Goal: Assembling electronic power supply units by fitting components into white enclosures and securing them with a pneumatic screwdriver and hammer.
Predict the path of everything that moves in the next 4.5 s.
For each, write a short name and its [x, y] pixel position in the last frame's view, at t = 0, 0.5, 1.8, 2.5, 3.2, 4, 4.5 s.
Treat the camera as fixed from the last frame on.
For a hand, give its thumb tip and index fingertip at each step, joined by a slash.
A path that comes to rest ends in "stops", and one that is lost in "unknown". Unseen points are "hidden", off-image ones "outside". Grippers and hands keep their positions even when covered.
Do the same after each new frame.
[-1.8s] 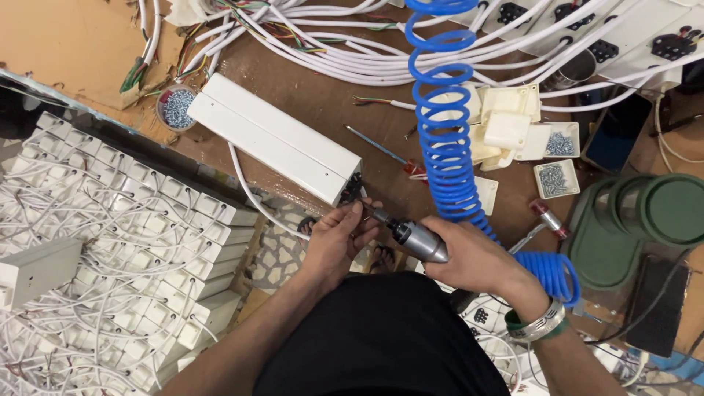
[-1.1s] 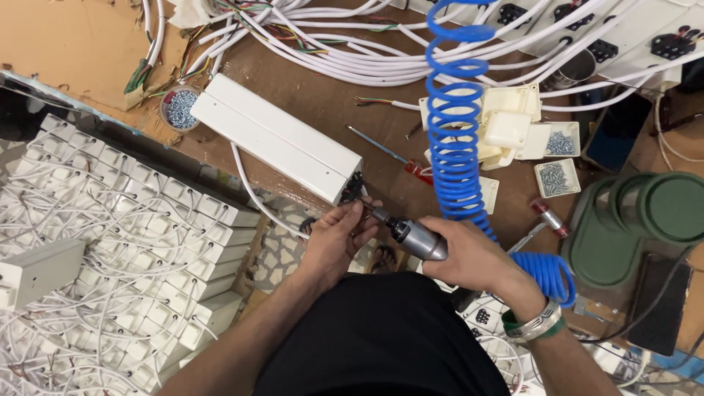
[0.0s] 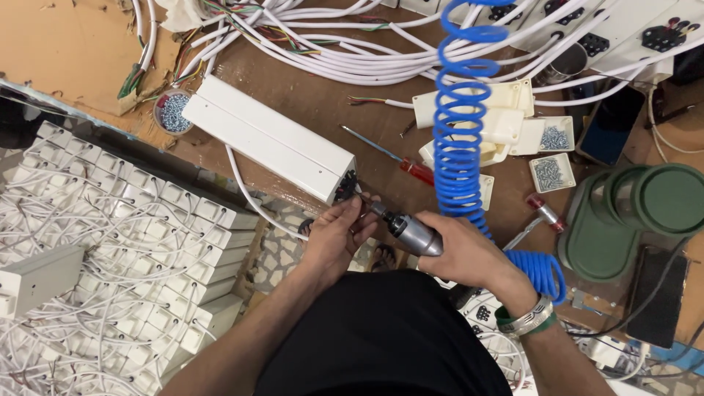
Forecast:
blue coiled air hose: [458, 165] [437, 159] [460, 165] [463, 166] [468, 162] [476, 159] [452, 156]
left hand: [355, 199]/[365, 198] [377, 207]/[388, 197] [382, 210]/[391, 209] [365, 200]/[377, 195] [250, 93]/[198, 69] [246, 97]/[201, 82] [247, 93]/[201, 74]
right hand: [424, 263]/[415, 227] [418, 260]/[413, 215] [422, 254]/[434, 227] [420, 255]/[434, 224] [408, 253]/[431, 231] [416, 253]/[439, 228] [413, 250]/[437, 224]

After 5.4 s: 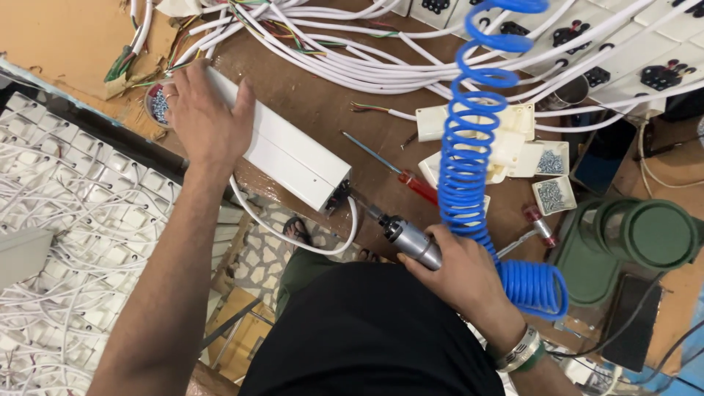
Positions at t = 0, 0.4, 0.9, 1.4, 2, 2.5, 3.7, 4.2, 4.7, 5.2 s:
white power supply enclosure: [269, 141] [270, 140] [266, 134] [265, 126] [264, 127] [277, 126] [272, 138] stops
silver pneumatic screwdriver: [416, 244] [419, 246] [426, 245] [444, 236] [440, 239] [437, 238] [451, 215] [478, 199] [460, 206] [428, 232]
blue coiled air hose: [464, 176] [462, 178] [475, 181] [446, 167] [454, 164] [456, 162] [427, 125] [438, 144] [429, 125] [441, 121]
left hand: [248, 86]/[201, 62] [248, 84]/[202, 59] [234, 77]/[198, 53] [329, 205]/[348, 159] [326, 203]/[339, 169] [357, 209]/[362, 181] [444, 224]/[443, 201] [451, 262]/[431, 239] [441, 224]/[431, 178] [424, 219]/[427, 195]
right hand: [404, 259]/[426, 236] [405, 262]/[428, 235] [412, 259]/[439, 234] [428, 251]/[447, 230] [425, 253]/[444, 226] [420, 256]/[440, 227] [445, 239]/[448, 199] [482, 212]/[476, 183] [502, 213]/[469, 177] [428, 274]/[442, 206]

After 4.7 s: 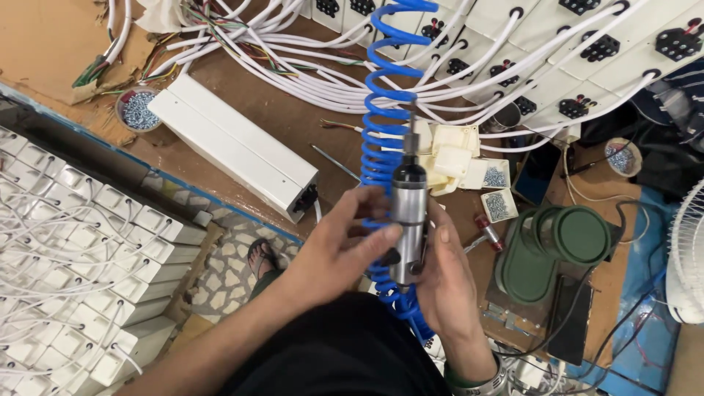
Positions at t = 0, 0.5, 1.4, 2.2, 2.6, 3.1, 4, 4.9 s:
silver pneumatic screwdriver: [409, 220] [381, 244] [388, 255] [328, 275] [304, 259] [295, 271] [315, 269] [425, 246]
blue coiled air hose: [383, 148] [393, 145] [402, 124] [346, 165] [397, 132] [331, 137] [346, 140] [474, 155]
left hand: [392, 232]/[384, 194] [378, 230]/[380, 209] [325, 328]/[345, 286] [261, 297]/[252, 324] [217, 268]/[235, 242] [233, 277]/[229, 270] [255, 278]/[260, 258] [275, 294]/[283, 285]
right hand: [445, 227]/[417, 197] [380, 285]/[393, 221] [400, 220]/[377, 213] [296, 274]/[302, 244] [301, 250]/[312, 232] [290, 273]/[312, 264] [305, 279]/[323, 293] [423, 221]/[419, 209]

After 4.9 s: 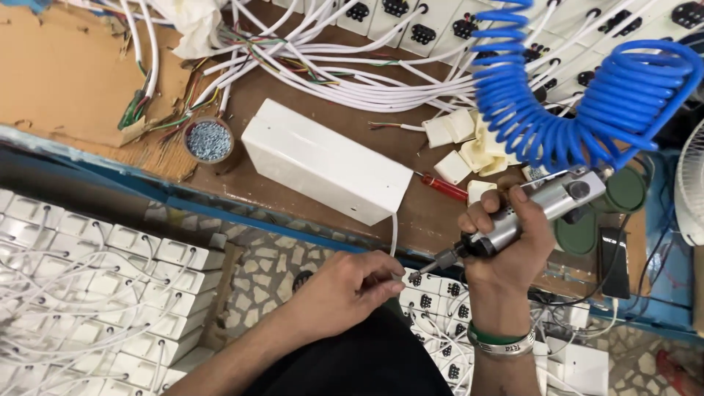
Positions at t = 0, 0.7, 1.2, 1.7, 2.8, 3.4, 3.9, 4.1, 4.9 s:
white power supply enclosure: [327, 162] [327, 162] [327, 162] [327, 162] [327, 162] [335, 161] [343, 170] [353, 173] [356, 174]
silver pneumatic screwdriver: [526, 217] [498, 212] [503, 206] [500, 207] [520, 222] [505, 249] [497, 261] [490, 260] [497, 261]
blue coiled air hose: [561, 132] [477, 103] [468, 104] [471, 106] [560, 161] [561, 218] [546, 241] [535, 242] [542, 241]
left hand: [399, 290]/[396, 280] [499, 230]/[477, 219] [514, 221]/[498, 217] [516, 213]/[497, 209] [386, 218]/[372, 202] [413, 228]/[429, 193] [412, 227]/[423, 205] [422, 228]/[431, 209] [423, 231]/[435, 213]
right hand: [521, 196]/[509, 186] [463, 228]/[462, 238] [461, 229]/[464, 232] [458, 228]/[462, 233] [507, 202]/[505, 198] [510, 229]/[498, 228] [509, 243]/[496, 239] [504, 244]/[490, 239] [509, 247]/[497, 241]

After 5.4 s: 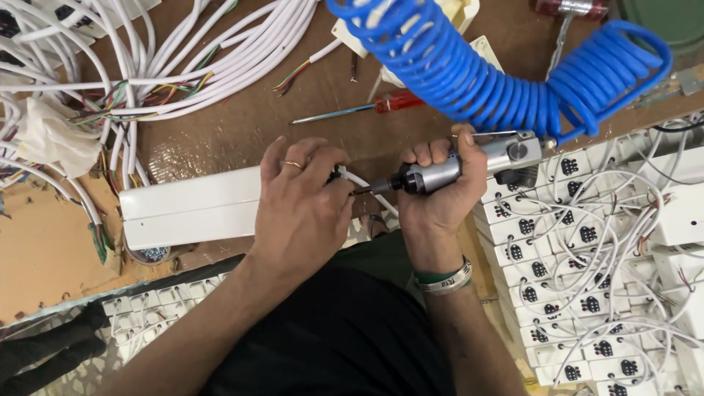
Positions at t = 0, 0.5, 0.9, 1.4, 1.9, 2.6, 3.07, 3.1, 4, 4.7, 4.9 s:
white power supply enclosure: [231, 205] [231, 204] [230, 203] [221, 207] [208, 237] [218, 238] [242, 212] stops
silver pneumatic screwdriver: [464, 164] [461, 164] [461, 165] [454, 162] [501, 174] [415, 163] [368, 179] [371, 178] [316, 174] [275, 190] [260, 162]
blue coiled air hose: [508, 99] [511, 101] [504, 102] [505, 101] [465, 47] [348, 53] [284, 63] [288, 62] [227, 60] [162, 63] [155, 58]
left hand: [346, 205]/[345, 194] [337, 197]/[349, 156] [339, 200]/[339, 134] [334, 200]/[328, 131] [285, 244]/[239, 183] [256, 258]/[189, 233] [261, 248]/[211, 193] [261, 247]/[211, 193] [73, 234]/[114, 187] outside/[322, 357] [555, 198]/[568, 184]
right hand: [471, 136]/[458, 132] [464, 137]/[456, 133] [461, 139]/[451, 136] [453, 135]/[442, 128] [500, 135]/[484, 134] [391, 161]/[380, 149] [346, 170]/[338, 163] [348, 169]/[342, 161] [297, 169]/[303, 165] [240, 201]/[263, 192] [235, 193]/[261, 192]

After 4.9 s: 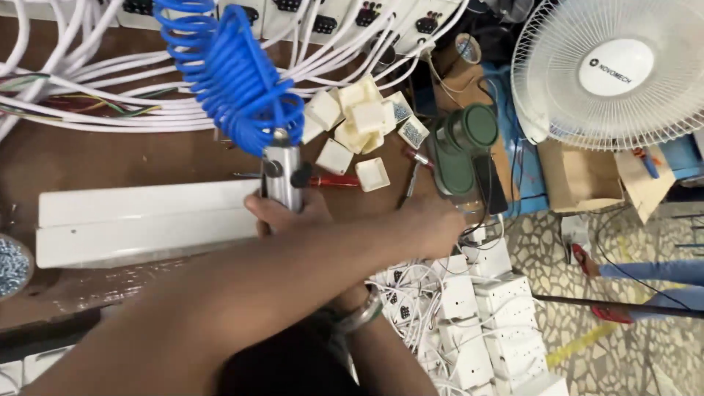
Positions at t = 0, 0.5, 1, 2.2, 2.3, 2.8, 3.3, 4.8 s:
white power supply enclosure: [152, 223] [152, 223] [152, 223] [152, 223] [152, 223] [152, 223] [152, 223] [206, 261]
silver pneumatic screwdriver: [282, 185] [308, 190] [258, 178] [282, 234] [280, 239] [281, 240] [276, 246] [323, 236]
blue coiled air hose: [236, 82] [294, 82] [185, 79] [202, 131] [199, 135] [197, 132] [204, 141] [255, 140]
red-tipped hammer: [410, 187] [420, 187] hidden outside outside outside outside outside
left hand: [437, 243]/[438, 239] [427, 217]/[420, 194] [362, 123]/[353, 99] outside outside outside outside [104, 281]/[61, 258]
right hand: [252, 204]/[260, 211] [276, 195]/[275, 199] [260, 303]/[258, 295] [257, 224]/[256, 224] [253, 229]/[253, 227] [253, 233]/[255, 231] [249, 239]/[251, 234] [298, 231]/[302, 219]

